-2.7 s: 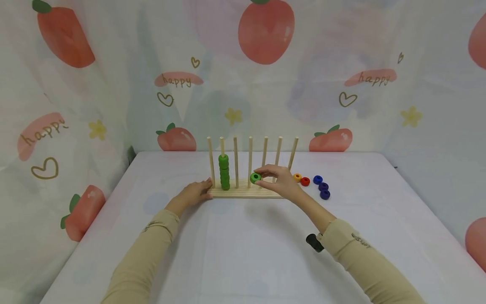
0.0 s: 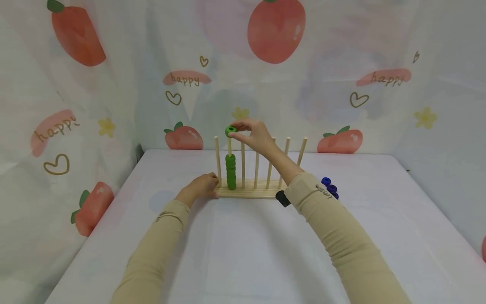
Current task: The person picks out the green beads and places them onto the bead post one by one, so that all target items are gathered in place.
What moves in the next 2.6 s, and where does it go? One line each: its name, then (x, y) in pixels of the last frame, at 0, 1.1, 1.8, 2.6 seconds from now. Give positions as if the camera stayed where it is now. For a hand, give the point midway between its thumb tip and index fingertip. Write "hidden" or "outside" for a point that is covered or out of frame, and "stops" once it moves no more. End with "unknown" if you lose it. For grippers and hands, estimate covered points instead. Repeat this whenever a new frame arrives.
green wooden bead: (230, 131) (230, 151) stops

